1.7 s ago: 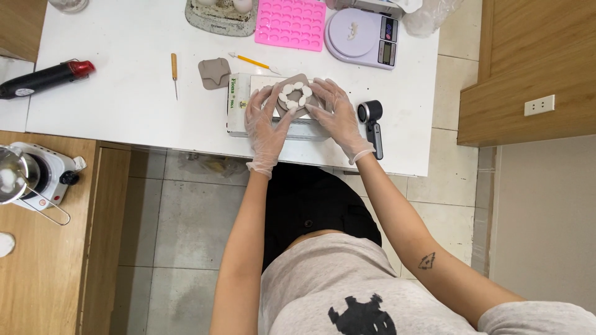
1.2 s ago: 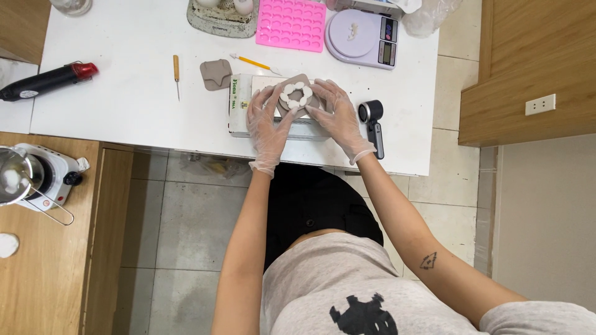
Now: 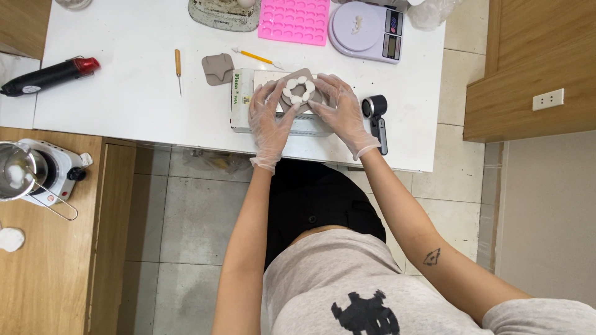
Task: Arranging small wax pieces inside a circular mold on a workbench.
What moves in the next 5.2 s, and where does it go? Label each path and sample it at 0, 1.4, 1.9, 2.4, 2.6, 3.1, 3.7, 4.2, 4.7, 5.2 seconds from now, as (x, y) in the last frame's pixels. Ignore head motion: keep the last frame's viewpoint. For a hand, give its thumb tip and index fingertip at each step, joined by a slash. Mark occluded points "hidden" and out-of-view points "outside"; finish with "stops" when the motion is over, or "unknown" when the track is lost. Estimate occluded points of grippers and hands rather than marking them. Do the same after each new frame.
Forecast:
right hand: (311, 106)/(315, 83) (333, 98)/(326, 82) (326, 109)/(321, 96) (315, 123)/(306, 108) (310, 125)/(301, 111) (304, 115)/(296, 100) (310, 101)/(304, 92) (305, 103)/(298, 92) stops

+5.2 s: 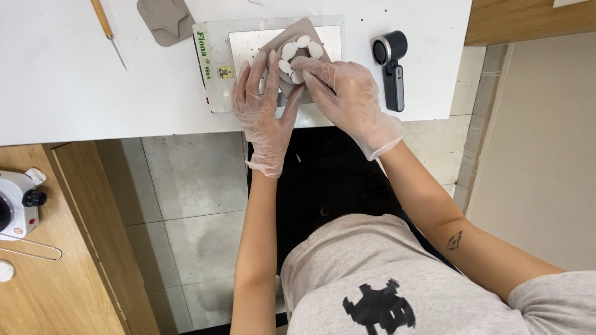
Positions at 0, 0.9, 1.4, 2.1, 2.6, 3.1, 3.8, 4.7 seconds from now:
gray square mold with ring of white wax pieces: (301, 59) (302, 60) (302, 59) (301, 61) (301, 62) (300, 60) (302, 61) (298, 72)
left hand: (302, 89)/(275, 57) (302, 91)/(273, 57) (305, 99)/(275, 59) (303, 99)/(273, 59) (307, 97)/(272, 61) (306, 96)/(273, 59) (306, 96)/(274, 61) (304, 103)/(263, 63)
right hand: (308, 78)/(297, 65) (308, 92)/(305, 59) (304, 89)/(301, 66) (301, 91)/(304, 62) (318, 78)/(321, 31) (308, 95)/(321, 27) (298, 99)/(312, 20) (320, 108)/(332, 42)

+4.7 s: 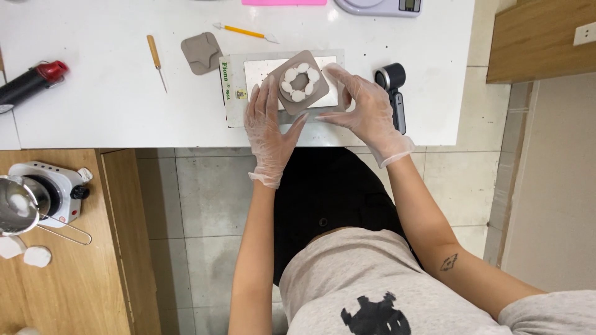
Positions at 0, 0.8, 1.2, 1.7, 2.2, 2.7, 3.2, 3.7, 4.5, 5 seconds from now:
gray square mold with ring of white wax pieces: (300, 82) (300, 82) (300, 82) (300, 82) (300, 82) (300, 82) (295, 75) (297, 72) stops
left hand: (306, 116)/(271, 80) (310, 192)/(270, 154) (282, 180)/(239, 141) (256, 200)/(206, 159) (279, 139)/(239, 103) (282, 122)/(242, 89) (305, 108)/(256, 59) (308, 105)/(263, 56) (309, 101)/(269, 54) (308, 98)/(271, 53)
right hand: (320, 120)/(329, 65) (331, 124)/(341, 81) (327, 130)/(331, 90) (331, 128)/(335, 92) (331, 127)/(331, 99) (334, 113)/(335, 83) (321, 103)/(325, 65) (314, 95)/(316, 38) (314, 98)/(312, 46) (316, 97)/(313, 43)

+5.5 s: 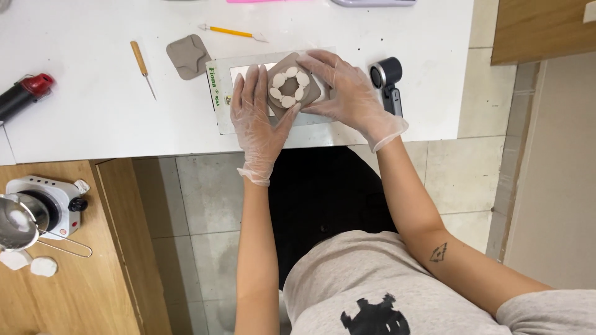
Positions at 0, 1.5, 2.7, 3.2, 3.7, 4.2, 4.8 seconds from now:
gray square mold with ring of white wax pieces: (291, 87) (288, 93) (279, 86) stops
left hand: (298, 106)/(260, 69) (292, 113)/(260, 78) (284, 110)/(250, 73) stops
right hand: (304, 112)/(299, 59) (311, 121)/(293, 66) (298, 109)/(292, 52) (295, 103)/(294, 47) (296, 103)/(294, 48) (297, 105)/(295, 51) (297, 106)/(296, 53)

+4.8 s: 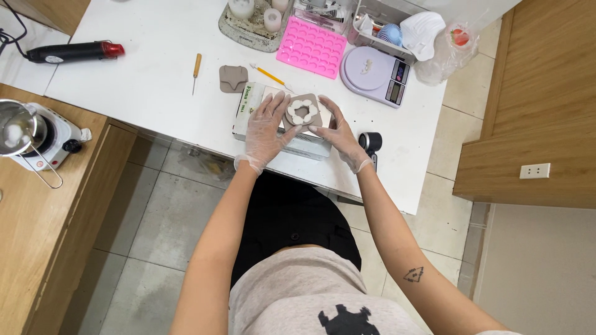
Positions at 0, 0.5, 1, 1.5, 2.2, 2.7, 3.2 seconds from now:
left hand: (299, 130)/(287, 96) (301, 129)/(288, 95) (301, 128)/(290, 92) (306, 123)/(291, 86) (306, 125)/(291, 88) (304, 133)/(290, 99) (303, 143)/(285, 102)

